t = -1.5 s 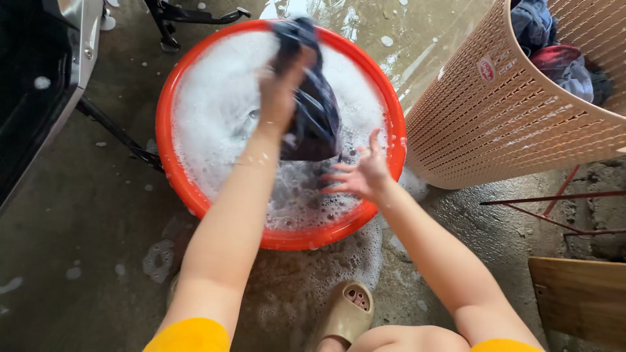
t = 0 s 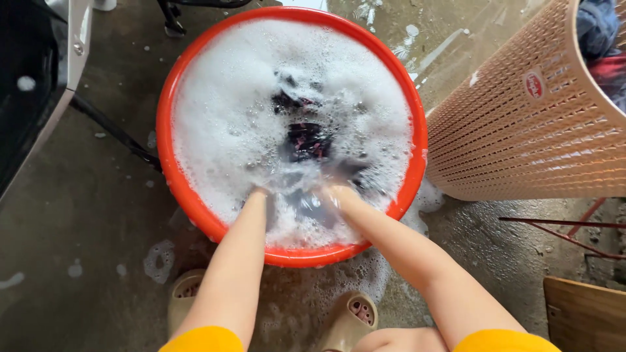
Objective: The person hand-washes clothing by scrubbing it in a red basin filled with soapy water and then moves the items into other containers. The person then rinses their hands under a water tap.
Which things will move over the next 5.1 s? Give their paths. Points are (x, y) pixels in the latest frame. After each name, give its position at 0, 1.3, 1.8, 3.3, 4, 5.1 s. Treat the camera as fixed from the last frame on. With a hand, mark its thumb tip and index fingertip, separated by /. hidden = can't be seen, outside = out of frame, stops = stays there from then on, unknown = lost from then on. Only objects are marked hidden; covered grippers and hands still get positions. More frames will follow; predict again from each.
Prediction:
navy blue garment: (307, 203) (335, 101) (326, 118) (309, 177) (368, 94) outside
left hand: (289, 165)/(278, 170) (271, 71)/(283, 76) (256, 82)/(282, 86) (293, 140)/(316, 148) (244, 89)/(270, 66) (311, 132)/(296, 90)
right hand: (314, 192)/(311, 189) (395, 78)/(372, 68) (366, 116)/(361, 78) (323, 167)/(311, 161) (427, 106)/(397, 84) (336, 131)/(353, 95)

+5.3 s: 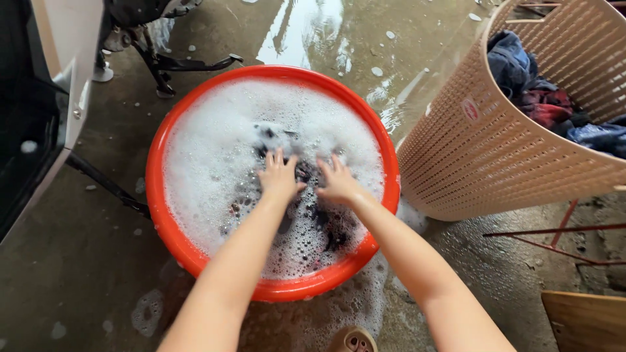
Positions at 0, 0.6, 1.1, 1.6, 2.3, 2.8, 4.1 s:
dark floral garment: (315, 207) (312, 214) (297, 198) (308, 181) (289, 215) (286, 168) (298, 192)
left hand: (306, 187)/(296, 151) (286, 216)/(281, 213) (310, 154)/(303, 153) (264, 141)/(250, 137) (276, 188)/(281, 190) (261, 170)/(279, 157) (261, 155)/(270, 166)
right hand: (318, 193)/(320, 161) (320, 204)/(320, 193) (307, 215)/(303, 194) (325, 170)/(327, 166) (290, 199)/(296, 189) (268, 108)/(269, 121) (315, 145)/(320, 144)

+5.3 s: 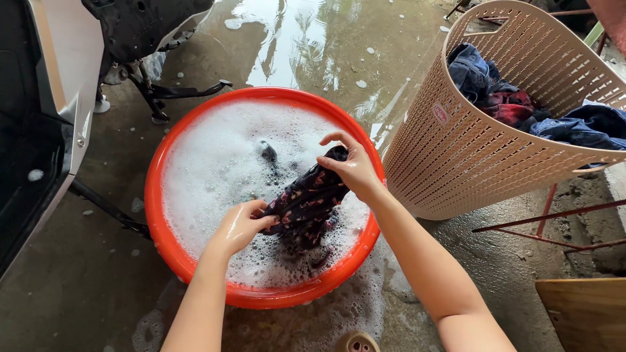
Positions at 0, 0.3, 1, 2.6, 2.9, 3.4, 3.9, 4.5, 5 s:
dark floral garment: (307, 203) (296, 205) (287, 209) (297, 214) (296, 187) (282, 197) (322, 131) (343, 210) (319, 221)
left hand: (274, 218)/(270, 213) (254, 201)/(251, 204) (270, 189)/(272, 175) (241, 216)/(246, 201) (309, 149)/(318, 119) (302, 202)/(252, 153) (312, 208)/(312, 194) (359, 203)/(358, 168) (336, 170)/(332, 166)
right hand: (316, 162)/(322, 147) (313, 176)/(316, 160) (274, 181)/(273, 178) (348, 203)/(335, 192) (310, 179)/(315, 146) (282, 169)/(279, 177) (397, 43)/(377, 53) (366, 174)/(353, 172) (300, 224)/(311, 203)

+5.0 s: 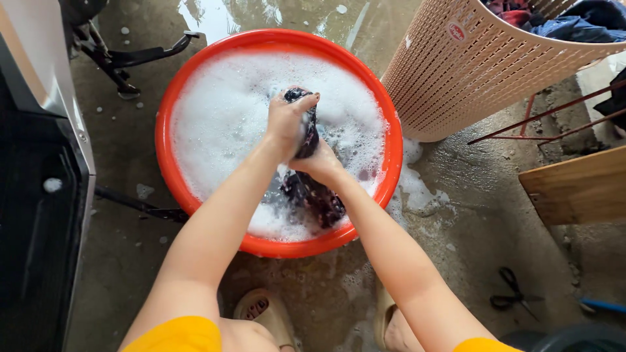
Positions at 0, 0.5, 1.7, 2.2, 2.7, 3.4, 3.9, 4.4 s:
dark floral garment: (308, 156) (359, 81) (294, 106) (278, 127) (361, 73) (466, 20) stops
brown drawstring shorts: hidden hidden hidden (316, 168) (316, 168) (316, 168) (293, 167) (308, 134)
left hand: (316, 97)/(312, 93) (339, 154)/(335, 113) (278, 78)/(277, 74) (268, 92)/(299, 91) (299, 89)/(324, 88) (282, 163)/(282, 156) (280, 155)/(273, 141) (273, 169)/(271, 167)
right hand: (288, 163)/(295, 140) (355, 60)/(353, 51) (344, 96)/(338, 78) (306, 113)/(297, 102) (412, 73)/(384, 56) (315, 184)/(314, 160) (294, 138)/(295, 139) (351, 58)/(350, 67)

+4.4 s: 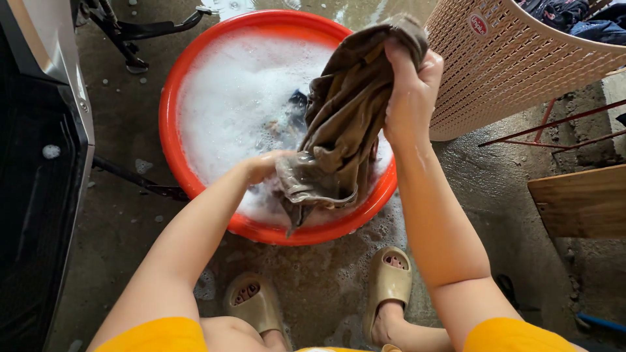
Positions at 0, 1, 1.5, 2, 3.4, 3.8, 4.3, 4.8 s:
brown drawstring shorts: (347, 122) (350, 130) (303, 148) (309, 118) (309, 142) (277, 124) (302, 134) (301, 144)
left hand: (296, 156)/(294, 154) (277, 191)/(282, 176) (291, 175)/(290, 155) (240, 95)/(249, 89) (263, 157)/(266, 141) (184, 103)/(191, 73) (279, 146)/(283, 127) (288, 173)/(288, 157)
right hand: (398, 44)/(395, 55) (326, 184)/(326, 187) (322, 55)/(319, 61) (427, 45)/(424, 51) (351, 117)/(342, 102) (382, 57)/(370, 43) (342, 140)/(342, 124) (338, 174)/(336, 162)

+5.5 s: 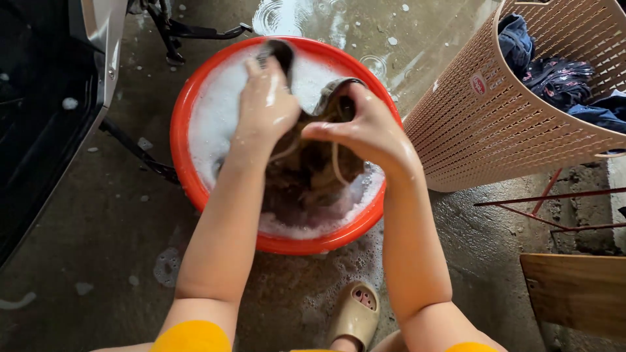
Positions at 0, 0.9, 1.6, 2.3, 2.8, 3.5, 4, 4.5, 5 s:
brown drawstring shorts: (311, 152) (297, 166) (288, 165) (293, 155) (298, 144) (317, 95) (320, 122) (306, 109) (324, 124)
left hand: (282, 94)/(270, 65) (314, 200)/(307, 156) (308, 198)/(303, 193) (308, 196)/(307, 190) (273, 133)/(265, 130) (260, 134)/(305, 129) (237, 124)/(278, 106) (293, 82)/(302, 73) (259, 109)/(295, 98)
right hand: (310, 133)/(332, 104) (320, 173)/(333, 166) (322, 183)/(322, 181) (326, 185)/(326, 182) (305, 109)/(305, 113) (412, 19)/(359, 2) (424, 77)/(389, 59) (354, 122)/(302, 134) (392, 111)/(372, 87)

